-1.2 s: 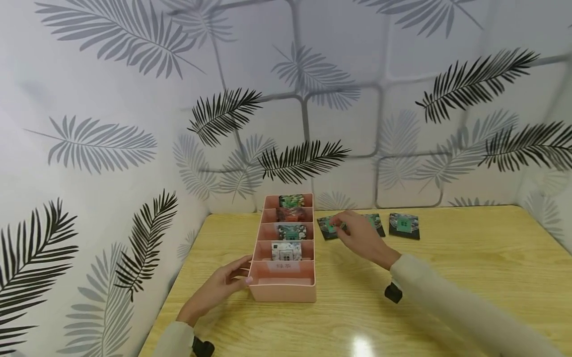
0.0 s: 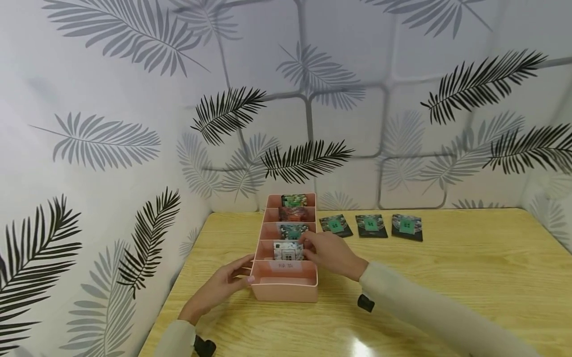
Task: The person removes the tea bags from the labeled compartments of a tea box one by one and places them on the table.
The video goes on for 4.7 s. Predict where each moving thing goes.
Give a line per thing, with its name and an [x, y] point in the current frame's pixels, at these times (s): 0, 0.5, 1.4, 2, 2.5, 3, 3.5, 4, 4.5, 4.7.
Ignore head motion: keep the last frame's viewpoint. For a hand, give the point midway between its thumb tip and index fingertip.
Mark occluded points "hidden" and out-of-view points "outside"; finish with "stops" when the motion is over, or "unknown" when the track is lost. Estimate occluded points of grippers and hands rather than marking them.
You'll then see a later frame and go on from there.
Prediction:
white and black tea bag: [288, 252] [285, 251] [276, 250] [279, 253] [281, 251] [285, 246] [303, 236] [328, 235] [358, 234] [369, 234]
right hand: [301, 243] [297, 240] [282, 239] [285, 242] [288, 239] [294, 231] [314, 220] [338, 220] [367, 219] [376, 218]

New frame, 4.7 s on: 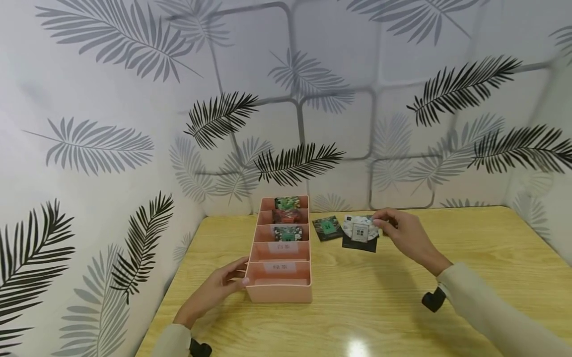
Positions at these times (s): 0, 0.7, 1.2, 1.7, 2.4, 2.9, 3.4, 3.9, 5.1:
white and black tea bag: [360, 233] [401, 230] [423, 230] [436, 234] [433, 227] [432, 228] [433, 227] [432, 229] [427, 231]
right hand: [367, 218] [406, 215] [424, 214] [437, 217] [432, 214] [430, 215] [430, 215] [431, 213] [380, 199]

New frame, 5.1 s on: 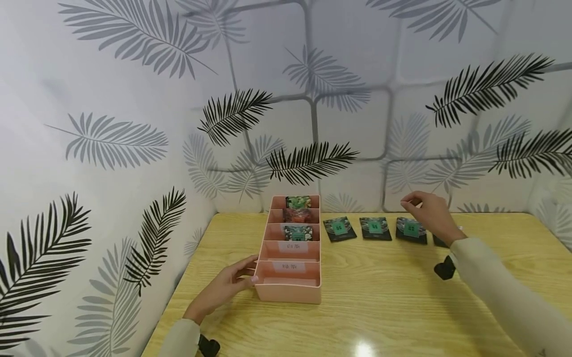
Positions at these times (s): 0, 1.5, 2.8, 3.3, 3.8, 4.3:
teal and black floral tea bag: [298, 233] [298, 233] [294, 233] [289, 233] [295, 224] [307, 222]
right hand: [394, 201] [315, 219] [304, 225] [297, 226] [303, 213] [316, 207]

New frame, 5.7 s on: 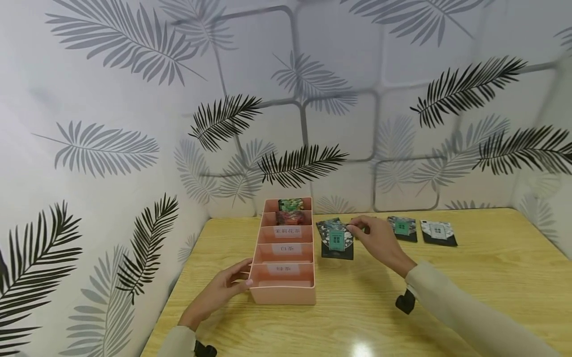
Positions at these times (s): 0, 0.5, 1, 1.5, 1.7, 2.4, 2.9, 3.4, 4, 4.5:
teal and black floral tea bag: [337, 241] [340, 253] [341, 262] [341, 261] [339, 260] stops
right hand: [344, 223] [346, 235] [347, 243] [345, 242] [344, 243] [344, 244] [342, 236] [334, 224] [321, 218] [306, 216]

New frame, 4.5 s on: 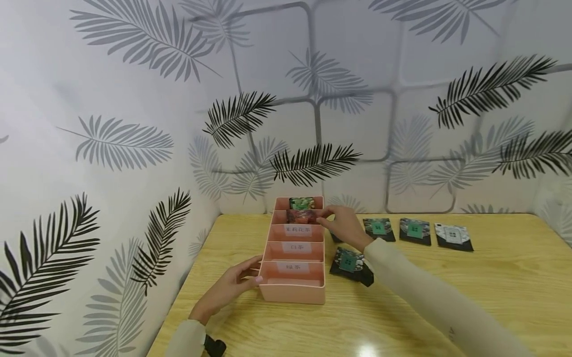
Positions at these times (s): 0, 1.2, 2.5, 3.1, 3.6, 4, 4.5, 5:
red and black tea bag: [302, 217] [301, 216] [302, 211] [310, 205] [322, 210] [339, 216] [358, 228] [375, 241]
right hand: [316, 215] [310, 214] [309, 201] [319, 196] [331, 199] [347, 204] [367, 215] [383, 227]

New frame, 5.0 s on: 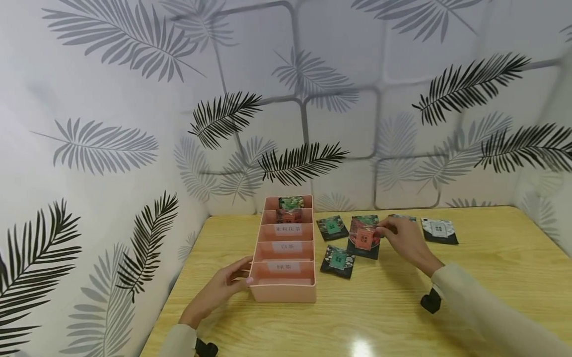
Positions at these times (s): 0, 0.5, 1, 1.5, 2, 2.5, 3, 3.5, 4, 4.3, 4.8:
red and black tea bag: [364, 238] [377, 251] [381, 261] [380, 263] [376, 265] [363, 260] stops
right hand: [371, 224] [380, 234] [380, 241] [380, 244] [379, 239] [375, 231] [364, 225] [345, 219] [323, 214] [311, 211] [298, 208]

